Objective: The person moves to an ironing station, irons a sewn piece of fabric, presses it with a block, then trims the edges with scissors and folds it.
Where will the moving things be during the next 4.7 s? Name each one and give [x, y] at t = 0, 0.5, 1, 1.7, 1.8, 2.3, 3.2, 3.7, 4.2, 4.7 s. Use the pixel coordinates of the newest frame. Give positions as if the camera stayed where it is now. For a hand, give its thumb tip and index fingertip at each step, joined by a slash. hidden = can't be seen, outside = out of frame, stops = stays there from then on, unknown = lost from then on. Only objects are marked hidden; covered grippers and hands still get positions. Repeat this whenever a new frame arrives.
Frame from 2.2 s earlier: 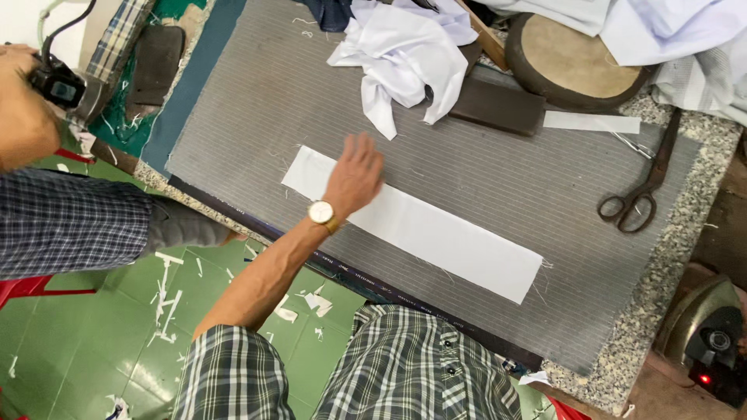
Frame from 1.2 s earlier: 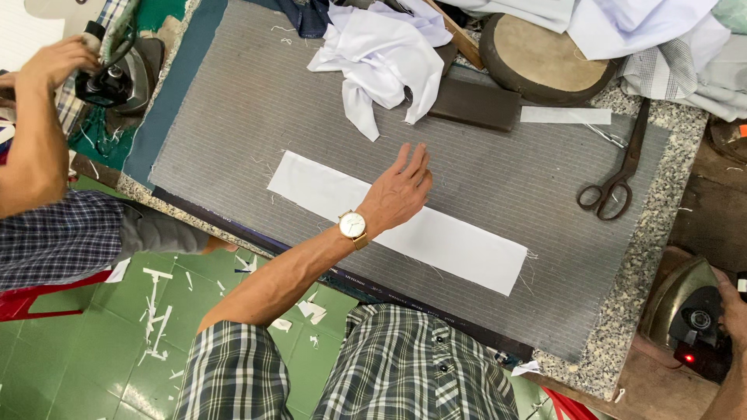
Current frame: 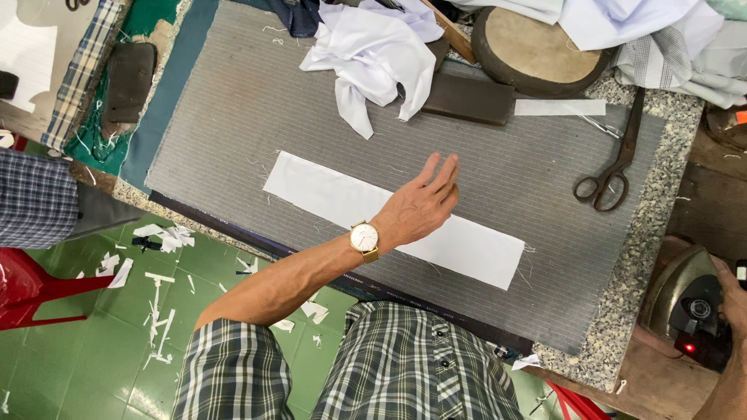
steam iron with black handle and red light: [690, 308] [690, 308] [690, 308] [698, 307] [700, 308] [704, 310] [476, 246] [465, 237] [532, 256] [400, 199]
left hand: [450, 204]/[451, 185] [447, 208]/[445, 187] [442, 219]/[443, 187] [432, 235]/[435, 202] [432, 236]/[434, 202] [374, 204]/[364, 170] [330, 193]/[316, 160] [330, 192]/[315, 159] [322, 191]/[309, 158] [309, 191]/[297, 155]
right hand: [717, 272]/[703, 249] [722, 266]/[703, 251] [721, 269]/[714, 279] [722, 275]/[731, 286] [721, 275]/[736, 291] [723, 274]/[737, 282] [439, 224]/[458, 205] [429, 216]/[443, 204] [512, 222]/[536, 217] [356, 183]/[371, 173]

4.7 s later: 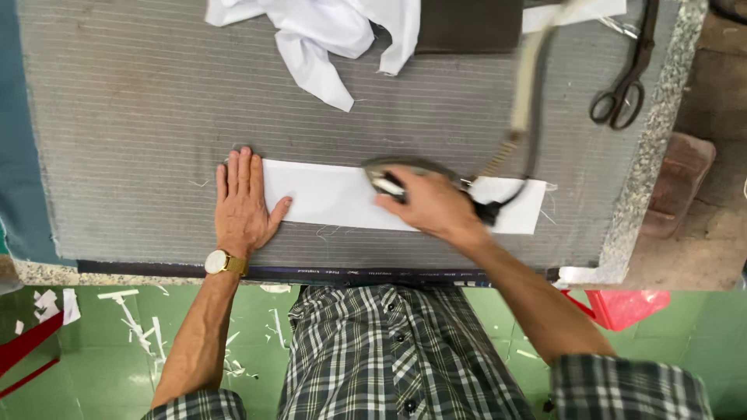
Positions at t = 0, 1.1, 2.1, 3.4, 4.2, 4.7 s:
steam iron with black handle and red light: [423, 194] [524, 209] [248, 194] [562, 219] [550, 218] [464, 206]
dark rectangular pressing block: [468, 23] [468, 23] [468, 23] [479, 31] [319, 181] [213, 192]
left hand: [293, 200]/[257, 158] [294, 198]/[261, 158] [98, 219]/[52, 181] [460, 74]/[465, 1] [324, 210]/[315, 165] [245, 201]/[195, 170]
right hand: [377, 202]/[381, 173] [501, 195]/[514, 176] [170, 204]/[201, 194] [558, 177]/[564, 200] [551, 176]/[556, 191] [425, 189]/[440, 174]

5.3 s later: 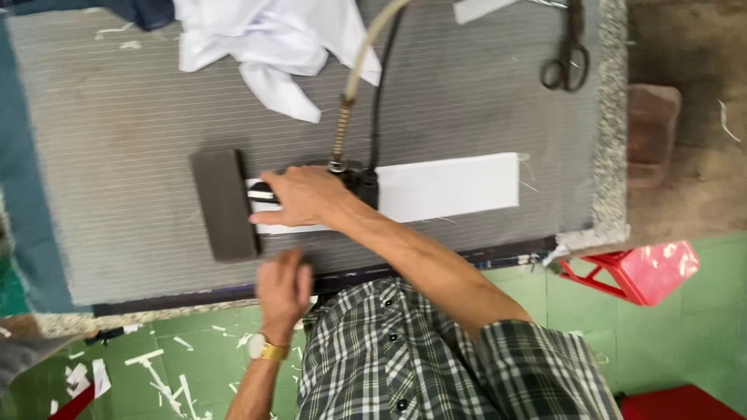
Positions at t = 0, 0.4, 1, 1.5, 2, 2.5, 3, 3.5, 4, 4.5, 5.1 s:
steam iron with black handle and red light: [321, 190] [355, 192] [436, 189] [334, 199] [333, 203] [462, 176] [568, 157] [551, 146] [552, 148] [579, 143] [683, 165]
dark rectangular pressing block: [224, 204] [224, 204] [224, 204] [224, 204] [224, 204] [224, 204] [224, 204] [226, 200] [340, 181] [315, 186] [472, 160]
left hand: [311, 266]/[303, 247] [516, 224]/[494, 182] [531, 190]/[495, 153] [550, 195]/[528, 162] [551, 197]/[517, 159] [592, 219]/[574, 185] [336, 236]/[294, 242] [258, 210]/[197, 209] [326, 212]/[325, 160] [302, 214]/[301, 168] [453, 177]/[469, 139]
right hand: [251, 219]/[271, 190] [303, 233]/[309, 197] [379, 211]/[387, 185] [289, 223]/[303, 197] [284, 214]/[306, 193] [412, 189]/[431, 170] [522, 175]/[532, 163] [524, 176]/[525, 159] [519, 174]/[527, 163] [520, 169]/[530, 163] [640, 151]/[653, 159]

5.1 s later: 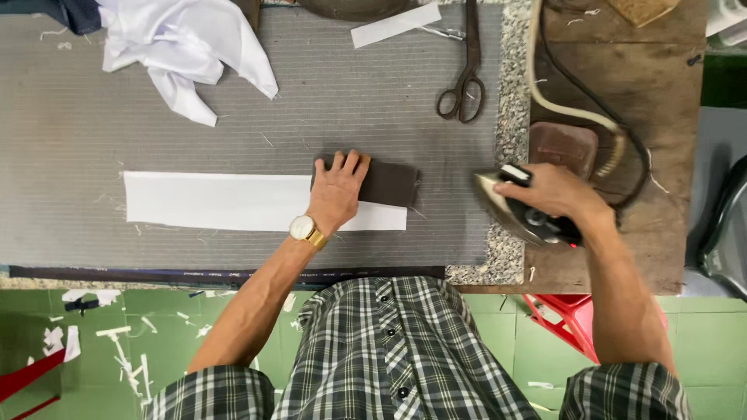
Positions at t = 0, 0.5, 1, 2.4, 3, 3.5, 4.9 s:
steam iron with black handle and red light: [531, 208] [580, 179] [568, 166] stops
dark rectangular pressing block: [366, 181] [360, 101] stops
large dark tailor's scissors: [469, 70] [469, 70] [469, 70] [479, 193] [466, 244] [484, 235] [471, 227]
left hand: [349, 195]/[365, 160] [328, 162]/[318, 138] [156, 239]/[153, 237] [237, 222]/[224, 209] [347, 266]/[352, 259] [390, 244]/[396, 243] [395, 236]/[401, 237]
right hand: [492, 189]/[516, 198] [569, 135]/[589, 165] unknown

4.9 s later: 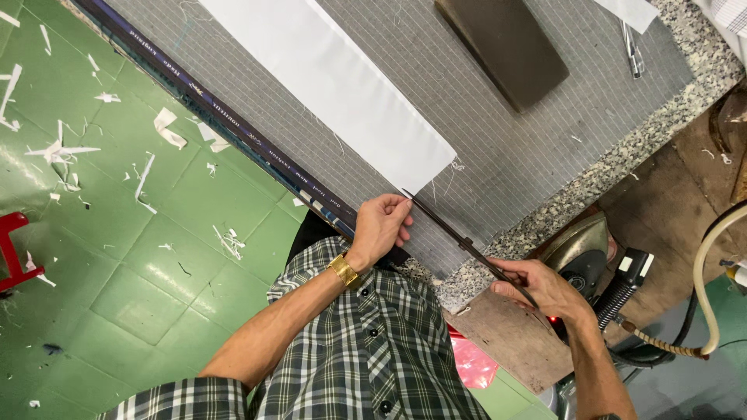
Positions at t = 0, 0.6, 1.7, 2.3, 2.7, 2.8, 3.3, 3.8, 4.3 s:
large dark tailor's scissors: [473, 250] [472, 247] [438, 217] [415, 201] [399, 190] [393, 183] [369, 165] [333, 143] [300, 118]
thin white fabric trimming: hidden hidden [391, 186] [379, 177] [376, 174] [373, 170] [365, 162] [347, 144] [339, 135]
left hand: [408, 203]/[410, 207] [406, 199]/[410, 206] [403, 209]/[408, 213] [402, 209]/[405, 216] [404, 212]/[405, 220] [404, 214]/[405, 220] [401, 219]/[403, 220] [394, 219]/[392, 230] [398, 217]/[399, 224]
right hand: [494, 287]/[487, 261] [488, 282]/[481, 257] [454, 253]/[452, 236] [429, 236]/[431, 223] [413, 222]/[415, 210] [407, 216]/[409, 207] [382, 193]/[383, 194] [344, 174]/[353, 183] [311, 147]/[333, 161]

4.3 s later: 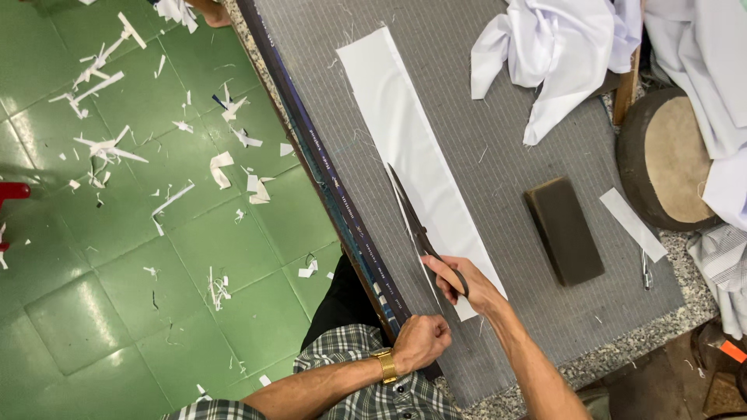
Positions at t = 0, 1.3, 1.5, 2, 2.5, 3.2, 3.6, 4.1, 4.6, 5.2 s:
long white fabric piece: [420, 175] [420, 175] [420, 175] [420, 175] [420, 175] [420, 175] [406, 187] [428, 232] stops
large dark tailor's scissors: [424, 237] [400, 181] [397, 171] [393, 161] [539, 286] [577, 334] [571, 321] stops
thin white fabric trimming: [416, 247] [410, 225] [410, 225] [407, 223] [219, 344] hidden hidden hidden hidden hidden
left hand: [446, 334]/[445, 340] [449, 335]/[447, 341] [448, 334]/[447, 342] [445, 333]/[445, 338] [210, 359]/[199, 358] [329, 103]/[322, 88] [352, 55]/[346, 52] [449, 220]/[458, 213] [421, 172]/[408, 156] [430, 183]/[418, 178]
right hand: [424, 260]/[431, 275] [405, 198]/[399, 212] [402, 183]/[395, 205] [392, 175]/[397, 193] [529, 309]/[520, 293] [543, 342]/[544, 350] [529, 334]/[544, 338] [493, 301]/[508, 304] [483, 298]/[503, 304] [476, 272]/[484, 279]

